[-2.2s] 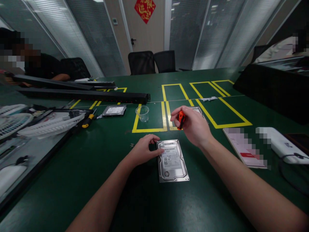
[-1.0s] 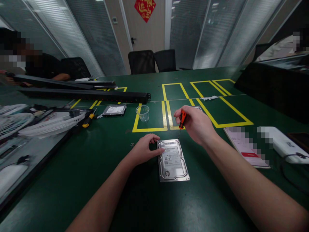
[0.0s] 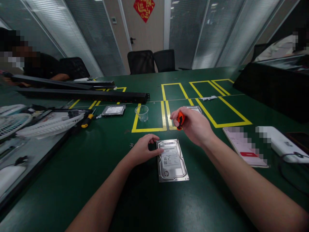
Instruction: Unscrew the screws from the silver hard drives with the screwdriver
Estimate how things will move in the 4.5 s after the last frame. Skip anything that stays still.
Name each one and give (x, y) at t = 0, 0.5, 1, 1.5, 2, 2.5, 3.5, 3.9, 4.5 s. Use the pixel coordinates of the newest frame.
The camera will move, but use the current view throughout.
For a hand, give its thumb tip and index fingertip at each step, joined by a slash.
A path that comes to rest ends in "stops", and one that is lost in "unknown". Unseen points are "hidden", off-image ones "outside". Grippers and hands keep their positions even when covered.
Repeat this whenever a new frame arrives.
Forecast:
orange and black screwdriver: (181, 121) (181, 120) (181, 120) (181, 123) (181, 124) (182, 123) (185, 125) (182, 123) (178, 124)
right hand: (179, 108)/(176, 118) (180, 109)/(178, 118) (180, 110)/(176, 117) (175, 117)/(175, 116) (177, 121)/(180, 121) (179, 119)/(176, 120) (175, 125)/(180, 124) (173, 125)/(181, 122) (174, 118)/(174, 122)

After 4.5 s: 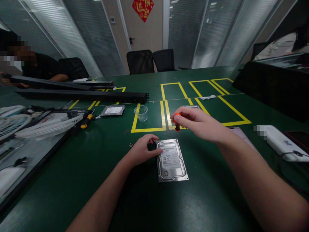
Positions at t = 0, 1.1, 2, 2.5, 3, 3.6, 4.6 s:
right hand: (173, 118)/(173, 122) (171, 121)/(174, 122) (173, 119)/(179, 115) (173, 120)/(183, 116) (173, 118)/(179, 117) (175, 115)/(178, 117) (176, 115)/(174, 117)

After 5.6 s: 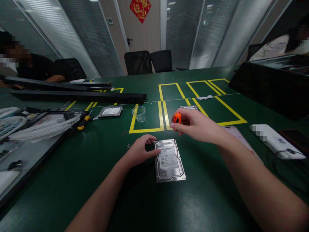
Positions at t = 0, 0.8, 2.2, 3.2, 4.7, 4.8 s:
orange and black screwdriver: (177, 121) (180, 120) (172, 168) (171, 167) (168, 136) (167, 137)
silver hard drive: (169, 160) (169, 161) (165, 153) (166, 152) (165, 154) (164, 154)
left hand: (160, 151)/(157, 141) (131, 140)/(129, 142) (155, 149)/(158, 151) (157, 152)/(159, 151) stops
right hand: (170, 125)/(175, 125) (170, 123)/(175, 124) (167, 172)/(161, 161) (166, 171)/(160, 161) (166, 136)/(164, 129) (166, 137)/(164, 130)

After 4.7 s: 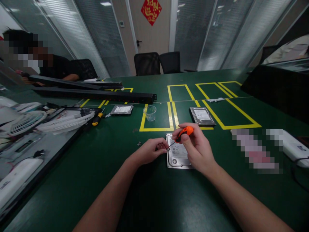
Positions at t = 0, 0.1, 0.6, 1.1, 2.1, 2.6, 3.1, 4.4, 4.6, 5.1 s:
orange and black screwdriver: (182, 135) (182, 135) (181, 135) (180, 135) (172, 130) (170, 131) (171, 133) (170, 134) stops
right hand: (181, 135)/(179, 128) (181, 136)/(179, 129) (180, 136)/(177, 129) (176, 136)/(174, 127) (165, 131)/(168, 126) (165, 132)/(169, 133) (170, 130)/(163, 135) (169, 135)/(167, 142) (169, 137)/(168, 141) (169, 138)/(166, 146)

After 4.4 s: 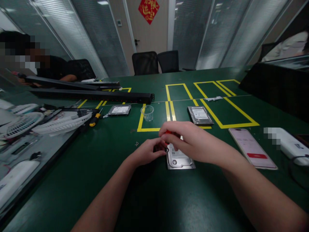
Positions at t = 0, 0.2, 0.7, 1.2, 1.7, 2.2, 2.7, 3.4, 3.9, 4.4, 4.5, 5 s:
orange and black screwdriver: (166, 135) (167, 136) (167, 136) (172, 137) (168, 138) (168, 138) (168, 137) (169, 135) (166, 137) (167, 136) (166, 135) (188, 123)
left hand: (167, 154)/(166, 150) (167, 154)/(166, 150) (167, 153)/(167, 149) (167, 153)/(167, 149) (145, 137)/(144, 136) (138, 143)/(138, 144) (138, 143)/(138, 145) (158, 146)/(159, 147) (161, 147)/(161, 149) (162, 148)/(164, 150) (162, 148)/(164, 149) (162, 144)/(164, 145)
right hand: (165, 136)/(163, 143) (165, 138)/(164, 142) (165, 138)/(162, 146) (162, 140)/(165, 143) (161, 143)/(166, 142) (167, 139)/(162, 143) (160, 141)/(163, 143) (162, 141)/(163, 139) (160, 142)/(164, 137) (165, 141)/(165, 140) (162, 141)/(166, 138) (182, 126)/(185, 121)

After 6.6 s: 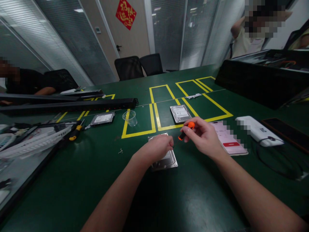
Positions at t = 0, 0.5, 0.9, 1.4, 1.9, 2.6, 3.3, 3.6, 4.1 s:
orange and black screwdriver: (185, 131) (186, 132) (190, 128) (183, 143) (181, 145) stops
left hand: (170, 148)/(172, 149) (169, 144)/(171, 148) (170, 145)/(171, 149) (142, 129)/(143, 132) (135, 140)/(137, 142) (137, 142)/(138, 144) stops
right hand: (182, 128)/(185, 127) (183, 129)/(185, 127) (193, 122)/(191, 122) (180, 146)/(178, 147) (177, 147)/(176, 149) (174, 148)/(171, 150) stops

